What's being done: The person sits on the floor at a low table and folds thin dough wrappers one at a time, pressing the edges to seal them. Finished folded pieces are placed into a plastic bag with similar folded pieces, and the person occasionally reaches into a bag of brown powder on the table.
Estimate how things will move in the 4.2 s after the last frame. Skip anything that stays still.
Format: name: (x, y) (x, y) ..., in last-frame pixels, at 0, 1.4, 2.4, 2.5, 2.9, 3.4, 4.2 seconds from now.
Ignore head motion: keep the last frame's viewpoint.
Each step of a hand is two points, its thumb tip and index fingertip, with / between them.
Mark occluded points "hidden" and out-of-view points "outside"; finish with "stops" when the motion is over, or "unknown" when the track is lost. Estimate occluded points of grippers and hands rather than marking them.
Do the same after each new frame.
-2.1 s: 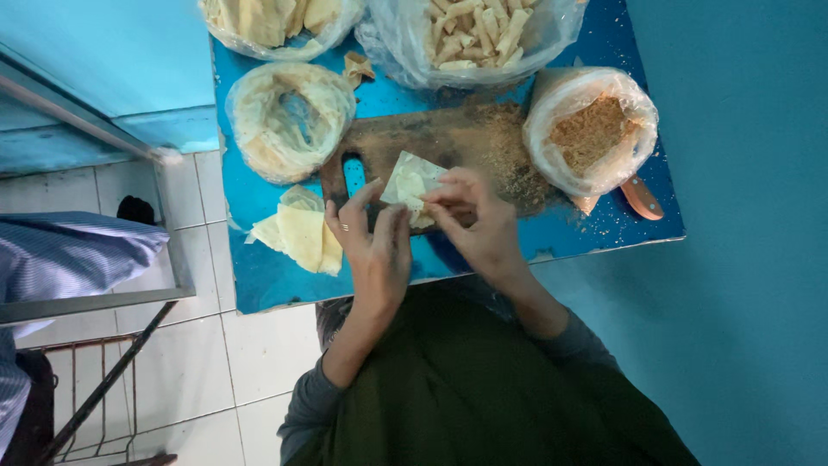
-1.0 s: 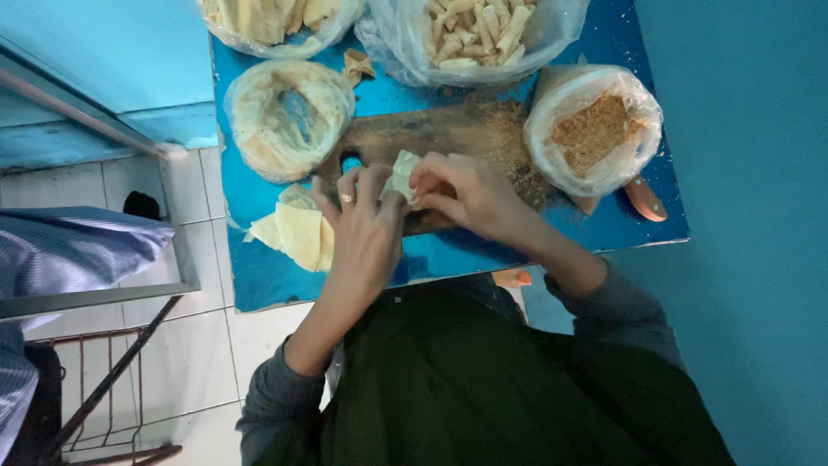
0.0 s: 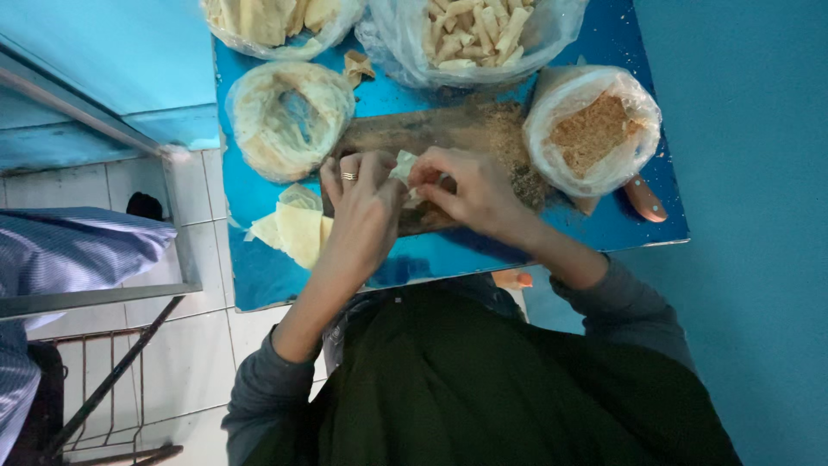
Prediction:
thin pale dough wrapper: (409, 181) (410, 170) (402, 165) (404, 166) (407, 162) (412, 203) (414, 221)
left hand: (397, 197)/(400, 190) (397, 194)/(398, 175) (370, 198)/(372, 173) (357, 220)/(370, 188) (384, 217)/(375, 189) (409, 218)/(406, 208) (422, 230)/(409, 212)
right hand: (421, 193)/(420, 179) (419, 184)/(417, 166) (407, 145)/(406, 130) (412, 154)/(408, 132) (427, 172)/(424, 131) (420, 225)/(431, 174) (437, 225)/(456, 189)

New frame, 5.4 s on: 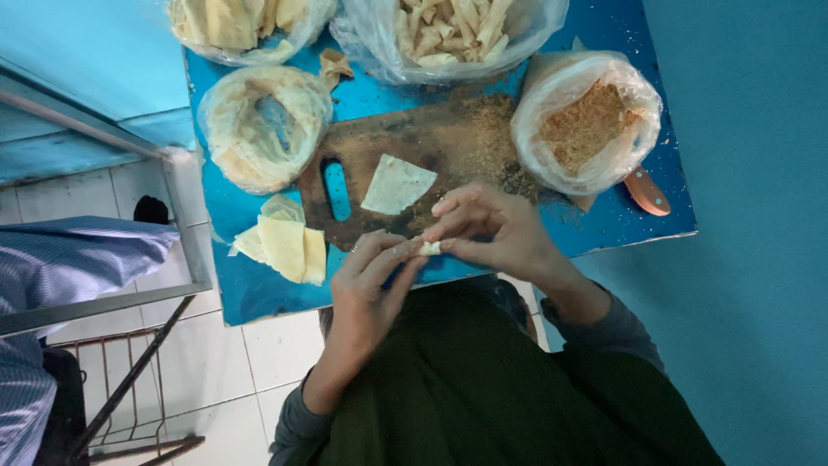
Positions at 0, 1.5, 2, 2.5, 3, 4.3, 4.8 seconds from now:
thin pale dough wrapper: (430, 247) (412, 250) (422, 246) (419, 245) (413, 249) (424, 244) (421, 240)
left hand: (419, 260)/(413, 244) (413, 256)/(401, 232) (416, 256)/(408, 238) (419, 257)/(410, 239) (412, 256)/(394, 227) (417, 261)/(404, 227) (423, 250)/(415, 226)
right hand: (451, 248)/(443, 209) (435, 249)/(435, 233) (445, 239)/(446, 203) (440, 234)/(451, 201) (432, 259)/(439, 227) (435, 264)/(454, 212) (430, 236)/(439, 176)

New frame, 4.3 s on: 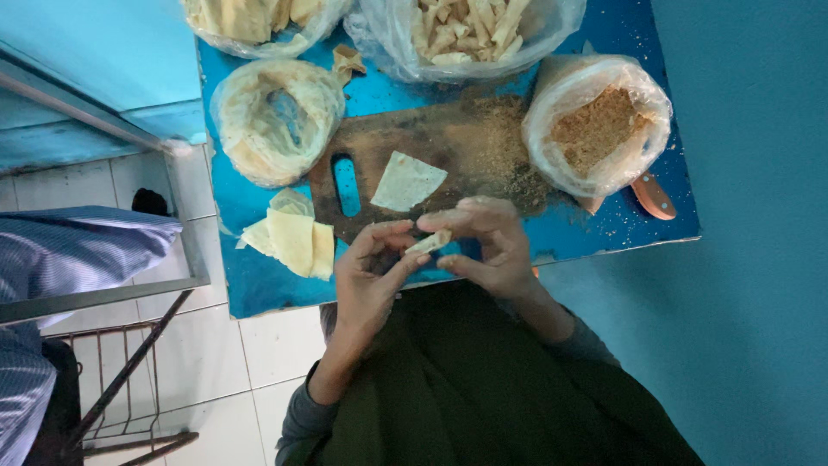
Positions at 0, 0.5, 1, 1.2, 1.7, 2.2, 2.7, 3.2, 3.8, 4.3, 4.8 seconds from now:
left hand: (421, 259)/(408, 226) (427, 248)/(422, 225) (420, 248)/(405, 230) (422, 245)/(408, 226) (417, 250)/(407, 234) (426, 253)/(421, 238) (419, 249)/(417, 235) (430, 255)/(428, 239) (428, 259)/(425, 249) (422, 253)/(420, 229) (419, 253)/(417, 226)
right hand: (439, 263)/(460, 211) (435, 235)/(445, 176) (432, 245)/(437, 181) (434, 221)/(432, 176) (451, 229)/(453, 173) (451, 237)/(460, 182) (456, 235)/(460, 189) (448, 245)/(457, 199) (454, 246)/(458, 198) (445, 236)/(451, 201) (440, 247)/(443, 206)

